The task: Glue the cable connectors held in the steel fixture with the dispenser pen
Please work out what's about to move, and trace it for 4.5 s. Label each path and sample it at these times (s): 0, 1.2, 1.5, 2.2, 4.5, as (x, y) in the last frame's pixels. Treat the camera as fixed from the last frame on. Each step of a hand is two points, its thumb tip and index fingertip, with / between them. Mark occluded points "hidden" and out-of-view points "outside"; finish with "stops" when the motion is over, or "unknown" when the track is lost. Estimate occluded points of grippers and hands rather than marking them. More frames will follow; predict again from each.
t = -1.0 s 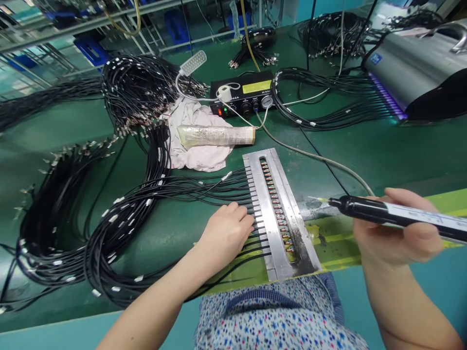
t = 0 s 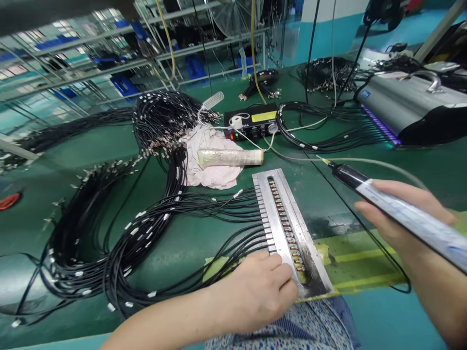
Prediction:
black glue dispenser pen: (398, 211) (307, 145) (307, 143) (288, 157) (285, 157)
taped cardboard tube: (231, 157) (252, 135) (262, 121) (273, 128) (275, 132)
slotted steel cover plate: (290, 230) (290, 230) (290, 230) (290, 230) (259, 133)
left hand: (288, 291)/(282, 294) (257, 143)/(271, 131) (267, 131)/(282, 121) (278, 141)/(287, 136) (258, 136)/(261, 139)
right hand: (350, 200)/(359, 180) (298, 137)/(294, 157) (309, 161)/(323, 154) (276, 156)/(288, 155) (325, 236)/(313, 230)

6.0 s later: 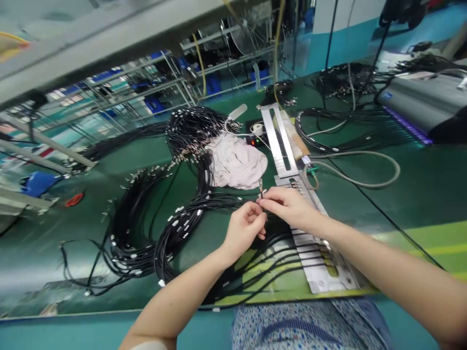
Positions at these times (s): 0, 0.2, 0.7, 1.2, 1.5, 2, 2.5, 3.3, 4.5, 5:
single black cable: (261, 219) (247, 219) (231, 203) (241, 201) (239, 207) (234, 215) (230, 208) (225, 210) (264, 189) (206, 197)
pale pink cloth: (238, 161) (238, 161) (237, 162) (236, 161) (225, 158) (226, 160) (226, 160) (231, 161) stops
left hand: (266, 212)/(260, 217) (230, 186)/(230, 188) (218, 169)/(215, 165) (213, 150)/(215, 152) (218, 153)/(221, 159) (228, 159)/(232, 163) (217, 153)/(226, 159) (232, 161)/(234, 157) (282, 177)/(282, 179) (203, 145)/(205, 148)
right hand: (262, 202)/(264, 209) (245, 184)/(249, 193) (234, 156)/(239, 166) (237, 160)/(242, 170) (232, 166)/(238, 177) (233, 174)/(241, 185) (232, 170)/(240, 180) (233, 167)/(237, 175) (288, 170)/(293, 181) (330, 213)/(332, 222)

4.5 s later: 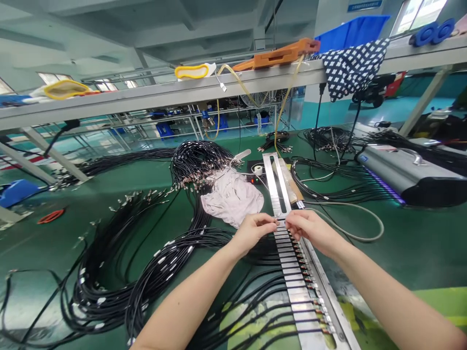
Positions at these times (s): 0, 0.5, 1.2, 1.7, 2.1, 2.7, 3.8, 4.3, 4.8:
grooved steel fixture base: (310, 289) (310, 289) (310, 289) (310, 289) (310, 289) (310, 289) hidden hidden (450, 347)
slotted steel cover plate: (277, 185) (277, 185) (277, 185) (276, 183) (277, 173) (307, 280) hidden hidden (438, 331)
coiled black cable bundle: (179, 272) (179, 272) (179, 272) (179, 272) (179, 272) (179, 272) (179, 272) (189, 296) (228, 285)
single black cable: (263, 233) (202, 233) (204, 246) (204, 246) (204, 246) (204, 246) (204, 246) (199, 272) (249, 277)
left hand: (280, 224)/(279, 225) (210, 181)/(210, 183) (268, 234)/(273, 231) (273, 205)/(270, 194) (273, 188)/(272, 184) (287, 257)/(297, 262) outside/(334, 347) (159, 266)/(164, 253) (211, 247)/(202, 242)
right hand: (286, 218)/(289, 228) (324, 266)/(327, 276) (329, 275)/(324, 275) (279, 178)/(279, 175) (290, 157)/(291, 158) (341, 319)/(332, 318) unknown

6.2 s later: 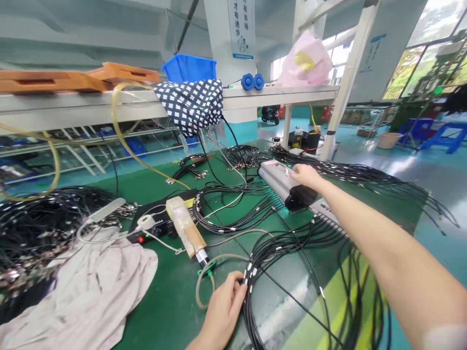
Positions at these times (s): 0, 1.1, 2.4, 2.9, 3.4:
silver UV curing lamp: (287, 185) (369, 222) stops
coiled black cable bundle: (226, 207) (226, 207) hidden (216, 206) (216, 206)
right hand: (292, 175)/(295, 172) (369, 195)/(371, 194) (418, 293)/(419, 285) (416, 286)/(415, 279) (439, 276)/(445, 282)

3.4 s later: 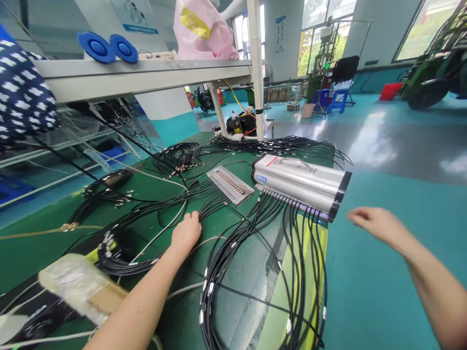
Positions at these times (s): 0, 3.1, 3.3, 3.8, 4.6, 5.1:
black glue dispenser pen: (125, 321) (125, 321) (125, 321) (115, 313) (142, 301) (142, 301)
taped cardboard tube: (85, 291) (85, 291) (85, 291) (65, 294) (104, 271) (104, 271)
grooved steel fixture base: (293, 203) outside outside outside stops
slotted steel cover plate: (231, 184) outside outside outside outside hidden

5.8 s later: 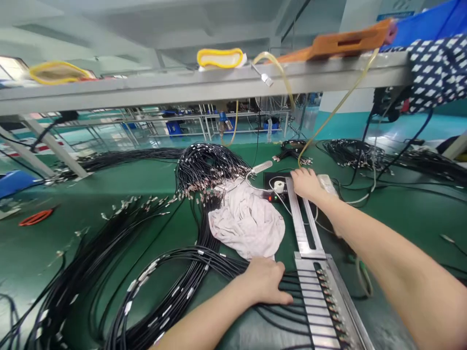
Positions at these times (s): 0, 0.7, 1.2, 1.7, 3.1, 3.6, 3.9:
coiled black cable bundle: (186, 297) outside outside outside outside outside outside
left hand: (292, 302)/(280, 279) (299, 276)/(284, 275) (300, 338)/(284, 299) (286, 349)/(285, 342) outside outside outside
right hand: (288, 183)/(287, 175) outside/(333, 279) outside/(333, 277) outside/(329, 278) outside/(342, 323) outside/(334, 322) outside/(335, 321)

